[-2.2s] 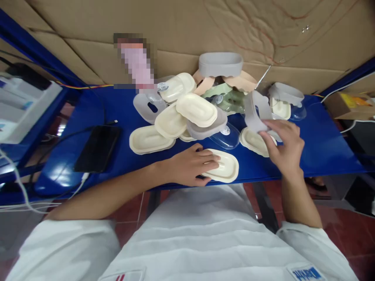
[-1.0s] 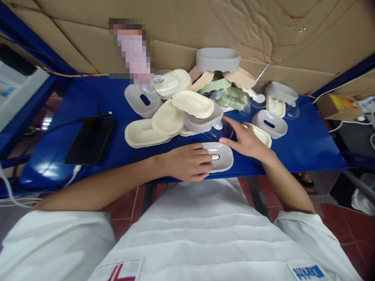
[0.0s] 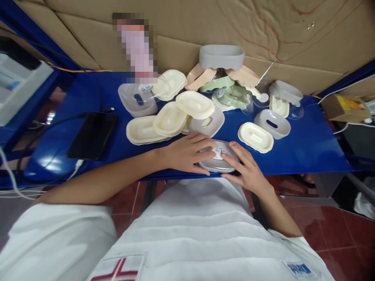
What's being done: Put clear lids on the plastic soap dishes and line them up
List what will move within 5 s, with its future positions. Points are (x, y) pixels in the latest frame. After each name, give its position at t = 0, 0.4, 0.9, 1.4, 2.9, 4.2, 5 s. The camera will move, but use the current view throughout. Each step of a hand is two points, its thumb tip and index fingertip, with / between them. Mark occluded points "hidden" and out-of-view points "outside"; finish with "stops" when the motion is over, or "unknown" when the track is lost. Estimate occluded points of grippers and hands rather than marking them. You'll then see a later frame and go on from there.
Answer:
grey slotted soap dish: (218, 160) (218, 163) (224, 160) (308, 134) (322, 135) stops
clear lid with sticker: (218, 155) (218, 155) (223, 155) (308, 131) (322, 132) stops
cream soap dish base: (256, 137) (256, 137) (256, 137) (256, 137) (226, 158) hidden hidden
grey slotted soap dish: (207, 123) (207, 123) (207, 123) (211, 125) (227, 146) (224, 153) (221, 155)
clear lid with sticker: (229, 96) (229, 96) (229, 96) (229, 96) (229, 96) (253, 147) (222, 150)
left hand: (210, 173)/(212, 156) (212, 171)/(215, 157) (212, 175)/(220, 156) (207, 144)/(209, 140) (215, 158)/(218, 155) (212, 159)/(222, 144) (212, 164)/(224, 140)
right hand: (223, 173)/(223, 154) (225, 173)/(226, 158) (230, 173)/(231, 156) (294, 138)/(317, 131) (233, 161)/(229, 152) (252, 157)/(257, 145) (225, 167)/(223, 148)

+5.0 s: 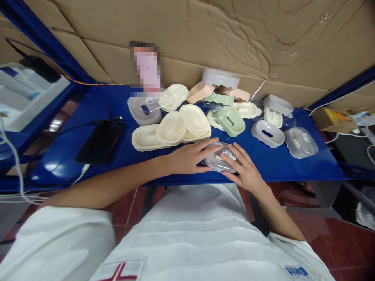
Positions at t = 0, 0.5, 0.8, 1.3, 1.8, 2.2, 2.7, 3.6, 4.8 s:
grey slotted soap dish: (220, 160) (265, 144) (343, 153) (318, 151) stops
clear lid with sticker: (221, 156) (265, 140) (344, 149) (319, 148) stops
cream soap dish base: (195, 119) (195, 119) (195, 118) (199, 126) (218, 153) (222, 156) (217, 165) hidden hidden
grey slotted soap dish: (268, 133) (268, 133) (268, 133) (268, 133) (262, 136) (248, 145) (220, 153) (220, 153) (217, 160)
clear lid with sticker: hidden hidden hidden hidden hidden hidden hidden (227, 125) (218, 156)
left hand: (212, 169)/(224, 147) (212, 157)/(220, 140) (202, 145)/(205, 136) (197, 140)/(201, 135) (204, 165)/(208, 163) (209, 169)/(211, 163) (209, 171)/(211, 162) (210, 166)/(215, 159) (209, 174)/(209, 156)
right hand: (224, 173)/(222, 155) (258, 157)/(273, 137) (322, 147)/(351, 150) (319, 150)/(342, 143) (259, 148)/(256, 140) (249, 158)/(245, 150) (226, 168)/(216, 160) (246, 126)/(243, 124) (224, 172)/(217, 161)

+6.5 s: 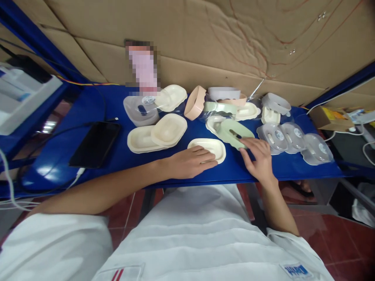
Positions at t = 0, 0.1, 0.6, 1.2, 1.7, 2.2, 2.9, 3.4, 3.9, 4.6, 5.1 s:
green slotted soap dish: (237, 133) (227, 141) (210, 148) (209, 146) (209, 149) (210, 150) (210, 151) (287, 123) hidden hidden (304, 120)
clear lid with sticker: hidden hidden hidden (217, 119) (222, 149) (211, 146) (210, 145) (288, 119) hidden hidden (305, 117)
grey slotted soap dish: (276, 103) (276, 103) (276, 103) (276, 103) (276, 103) (276, 103) (276, 103) (276, 103) (276, 103) (279, 101) (219, 138)
left hand: (208, 164)/(217, 164) (209, 162)/(222, 160) (208, 165)/(202, 157) (207, 160)/(202, 156) (209, 161)/(214, 144) (209, 160)/(211, 141) (208, 162)/(213, 139) (208, 159)/(218, 140) (208, 161)/(213, 151) (209, 160)/(215, 149) (206, 154)/(211, 151)
right hand: (242, 150)/(239, 142) (236, 158)/(232, 149) (222, 163)/(213, 156) (215, 126)/(211, 115) (238, 155)/(234, 146) (224, 159)/(219, 142) (220, 164)/(218, 144) (276, 139)/(304, 118) unknown

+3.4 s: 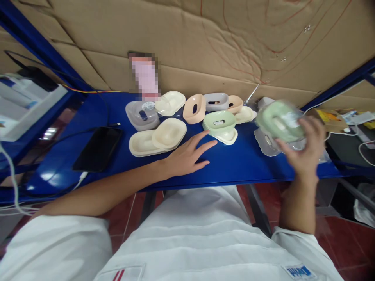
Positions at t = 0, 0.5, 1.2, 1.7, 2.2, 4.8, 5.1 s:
green slotted soap dish: (281, 124) hidden hidden (297, 121) stops
clear lid with sticker: (282, 120) hidden hidden (297, 119) stops
grey slotted soap dish: (265, 103) (265, 103) (270, 104) (216, 140) (214, 142) (213, 149) (213, 150)
cream soap dish base: (265, 118) (265, 118) (265, 118) (265, 118) (264, 115) (214, 161) hidden
clear lid with sticker: hidden hidden hidden (279, 115) hidden hidden (248, 131)
left hand: (207, 161)/(216, 142) (207, 163)/(212, 153) (208, 162)/(214, 151) (205, 156)/(209, 153) (206, 159)/(207, 155) (206, 164)/(206, 159) (206, 164)/(206, 145)

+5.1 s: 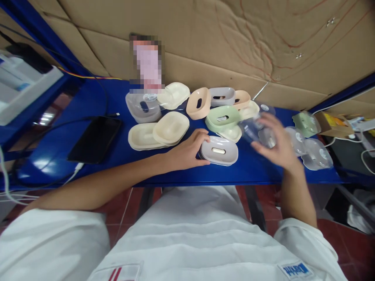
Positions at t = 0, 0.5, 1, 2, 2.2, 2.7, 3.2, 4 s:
grey slotted soap dish: (219, 151) (218, 154) (219, 154) (277, 119) (284, 115) (288, 117) stops
clear lid with sticker: (256, 132) (218, 150) (220, 150) (277, 115) (284, 110) (289, 114) stops
cream soap dish base: (231, 133) (231, 133) (231, 133) (231, 133) (231, 133) (220, 139) (226, 141) (223, 153)
green slotted soap dish: (223, 118) (223, 118) (223, 118) (223, 118) (223, 118) (223, 118) (222, 123) (245, 121)
left hand: (208, 163)/(210, 144) (209, 165)/(215, 136) (210, 166)/(217, 134) (207, 155)/(215, 142) (206, 153)/(211, 140) (205, 151)/(211, 140) (203, 152)/(214, 140) (208, 162)/(206, 160)
right hand: (252, 142)/(257, 120) (223, 168)/(217, 152) (223, 169)/(218, 151) unknown

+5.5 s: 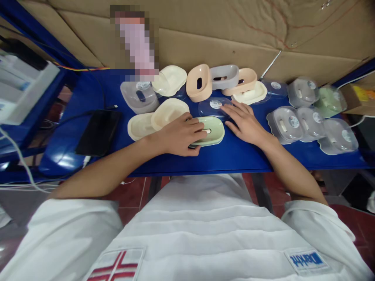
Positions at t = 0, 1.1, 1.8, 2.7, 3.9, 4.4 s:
green slotted soap dish: (207, 131) (210, 126) (212, 125) (301, 83) (329, 80) (329, 80)
clear lid with sticker: (216, 107) (210, 121) (212, 119) (304, 78) (332, 74) (332, 74)
cream soap dish base: (170, 114) (170, 114) (170, 114) (202, 124) (190, 113) (190, 113)
peach slotted soap dish: (243, 80) (243, 80) (243, 80) (243, 80) (231, 107) (226, 127)
cream soap dish base: (251, 93) (251, 93) (251, 93) (251, 93) (234, 126) (220, 143)
left hand: (198, 145)/(202, 138) (205, 139)/(209, 111) (207, 137)/(209, 109) (204, 140)/(213, 137) (210, 150)/(223, 134) (207, 145)/(217, 138)
right hand: (225, 125)/(218, 111) (221, 137)/(210, 119) (220, 138)/(213, 116) (291, 85)/(306, 70) (240, 109)/(236, 105) (235, 145)/(234, 142)

